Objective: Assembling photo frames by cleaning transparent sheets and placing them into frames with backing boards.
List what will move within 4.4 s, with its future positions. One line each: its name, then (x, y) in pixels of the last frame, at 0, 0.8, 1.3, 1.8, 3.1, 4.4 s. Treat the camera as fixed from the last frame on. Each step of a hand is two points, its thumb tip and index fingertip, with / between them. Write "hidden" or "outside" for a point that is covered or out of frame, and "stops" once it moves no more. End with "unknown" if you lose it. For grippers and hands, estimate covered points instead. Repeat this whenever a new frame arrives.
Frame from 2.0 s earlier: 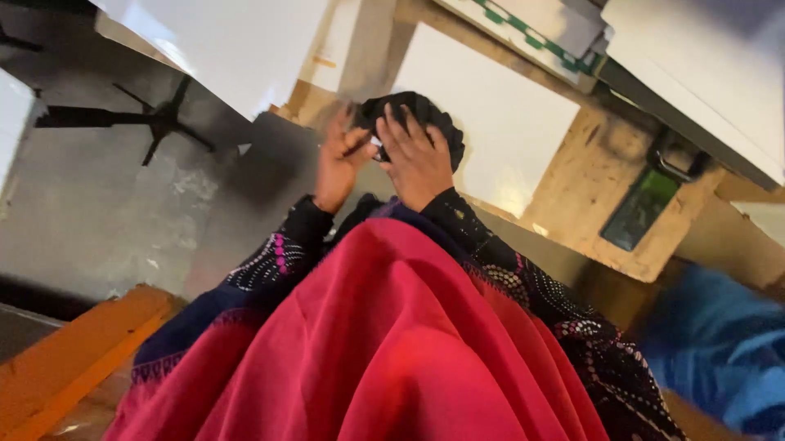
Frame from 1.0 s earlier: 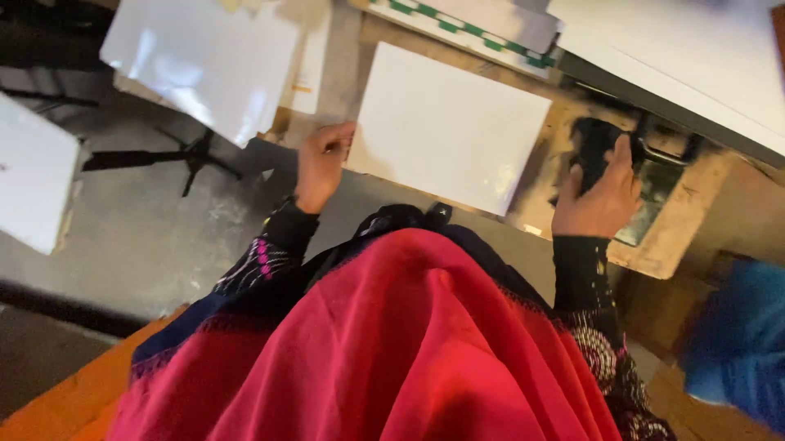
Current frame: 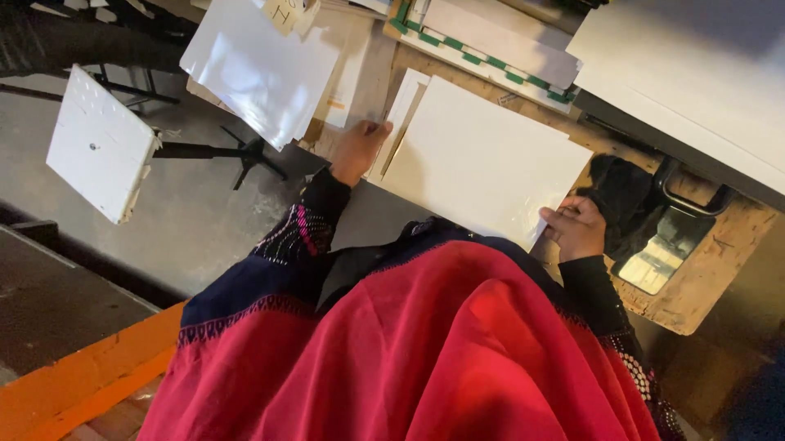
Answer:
stack of glossy white boards: (487, 165) (501, 176) (501, 170) (483, 116) (481, 134) (458, 143)
stack of brown boards with white borders: (400, 129) (360, 156) (318, 125) (468, 174) (479, 159) (460, 174)
left hand: (392, 123)/(380, 137) (308, 147)/(312, 147) (235, 160)/(271, 172) (407, 157)/(387, 154) (420, 170)/(379, 101) (418, 166)/(431, 144)
right hand: (542, 209)/(561, 205) (566, 209)/(578, 187) (545, 196)/(546, 178) (521, 179)/(532, 171) (509, 187)/(560, 153) (517, 145)/(522, 144)

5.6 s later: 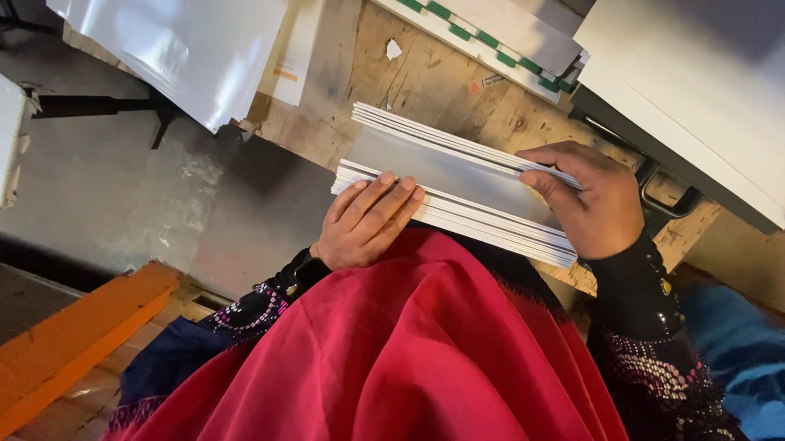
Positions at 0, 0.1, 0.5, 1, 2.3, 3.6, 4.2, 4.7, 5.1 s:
stack of glossy white boards: (464, 145) (463, 146) (461, 154) (459, 154) (471, 143) (455, 152) (454, 152) (453, 170) (450, 177)
left hand: (409, 192)/(423, 191) (411, 198)/(420, 193) (407, 199)/(419, 196) (403, 203)/(419, 198) (404, 205)/(413, 205) (420, 182)/(424, 182) (412, 196)/(422, 189) (412, 186)/(424, 180) (415, 185)/(422, 178)
right hand: (522, 174)/(522, 158) (520, 182)/(521, 159) (502, 216)/(514, 163) (504, 216)/(513, 161) (526, 183)/(529, 148) (525, 178)/(518, 163) (537, 171)/(520, 161) (512, 202)/(505, 175) (497, 245)/(502, 179)

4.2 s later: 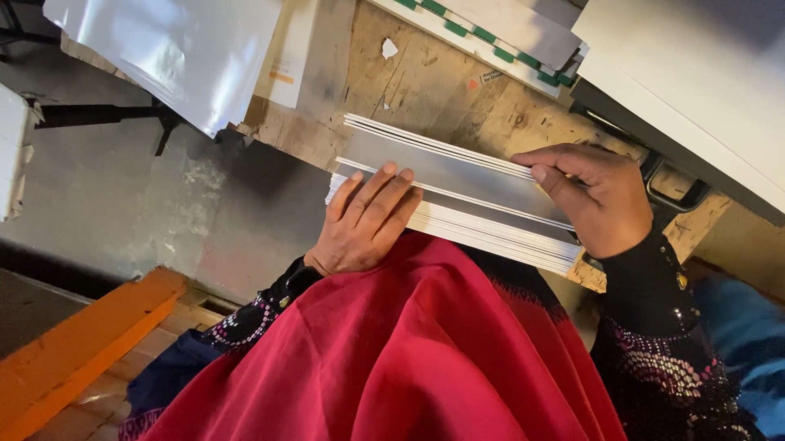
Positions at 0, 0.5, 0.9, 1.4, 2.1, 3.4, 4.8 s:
stack of glossy white boards: (451, 149) (451, 168) (448, 175) (452, 188) (480, 170) hidden hidden
stack of brown boards with white borders: (454, 223) (451, 220) (446, 208) (447, 204) (474, 190) (451, 155) (455, 153)
left hand: (410, 195)/(420, 188) (410, 185)/(421, 179) (413, 184)/(420, 177) (379, 183)/(391, 140) (399, 202)/(376, 131) (420, 117)/(366, 74) (408, 188)/(404, 166)
right hand: (537, 167)/(520, 157) (512, 199)/(505, 172) (497, 244)/(501, 176) (514, 244)/(516, 175) (509, 217)/(561, 183) (502, 164)/(562, 156) (495, 220)/(501, 195)

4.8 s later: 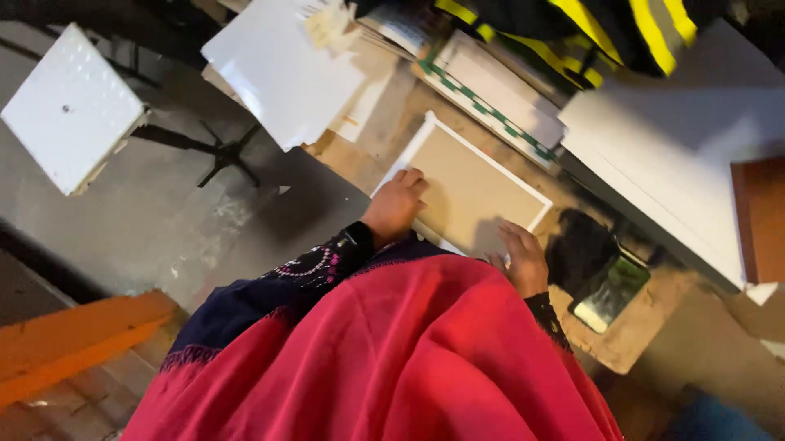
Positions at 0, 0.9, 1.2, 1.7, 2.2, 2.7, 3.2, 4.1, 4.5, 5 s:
stack of glossy white boards: hidden hidden hidden hidden hidden hidden hidden (494, 194) (486, 199) (482, 182)
stack of brown boards with white borders: (466, 190) (461, 197) (461, 197) (461, 197) (461, 197) (461, 197) (467, 199) (485, 210) (478, 211) (470, 197)
left hand: (427, 207)/(427, 189) (341, 276)/(349, 268) (289, 289)/(292, 288) (247, 321)/(248, 326) (261, 296)/(263, 293) (375, 164)/(379, 161) (438, 144)/(411, 156) (420, 187)/(409, 131) (428, 185)/(429, 136) (447, 178)/(467, 164)
right hand: (492, 253)/(499, 230) (551, 253)/(554, 245) (531, 256)/(539, 236) (532, 255)/(540, 231) (527, 254)/(533, 230) (520, 246)/(534, 235) (496, 239)/(519, 236) (512, 264)/(553, 239) (511, 261)/(559, 221) (509, 190)/(505, 190)

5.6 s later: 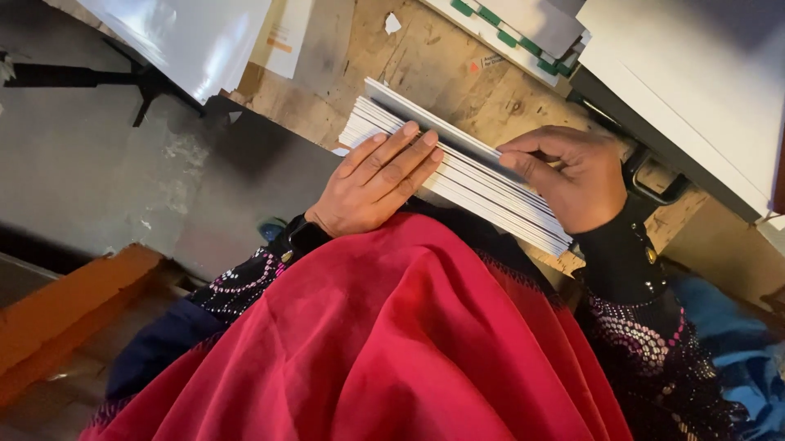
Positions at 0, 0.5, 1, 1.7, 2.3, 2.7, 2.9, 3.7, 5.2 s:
stack of glossy white boards: (469, 149) (462, 137) (454, 132) (464, 127) (461, 117) (462, 125) (460, 126) (474, 116) (481, 128)
stack of brown boards with white borders: (456, 181) (456, 188) (451, 194) (446, 206) (442, 207) (443, 205) (443, 205) (442, 208) (456, 200)
left hand: (424, 171)/(447, 152) (420, 174)/(444, 156) (425, 175)/(441, 163) (417, 183)/(433, 175) (420, 185)/(427, 180) (424, 182)/(430, 178) (421, 179)/(429, 176) (419, 181)/(429, 178) (428, 181)/(428, 160)
right hand: (503, 154)/(501, 151) (499, 166)/(500, 151) (497, 171)/(501, 149) (499, 184)/(506, 144) (497, 191)/(488, 163) (492, 201)/(490, 164) (493, 201)/(492, 161) (524, 152)/(513, 143) (517, 143)/(529, 119)

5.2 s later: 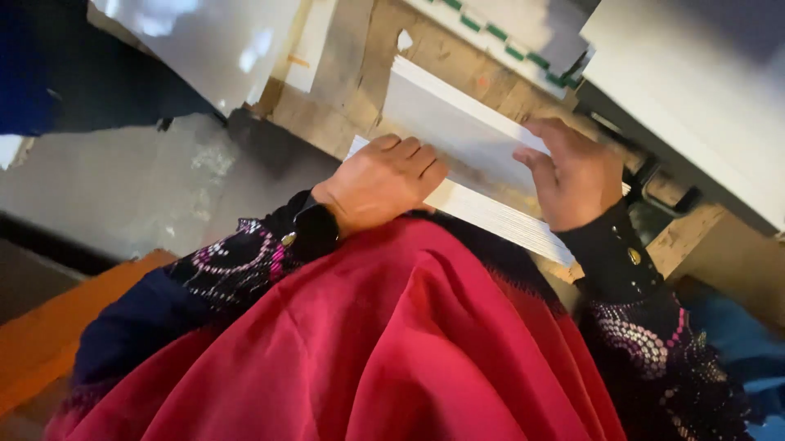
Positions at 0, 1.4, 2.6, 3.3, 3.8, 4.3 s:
stack of glossy white boards: (485, 135) (446, 188) outside outside outside outside
stack of brown boards with white borders: (464, 206) hidden (435, 121) stops
left hand: (432, 185)/(432, 165) (379, 176)/(384, 143) outside outside outside outside
right hand: (519, 149)/(531, 127) (533, 175)/(545, 164) (417, 144)/(417, 129) (395, 148)/(438, 111) unknown

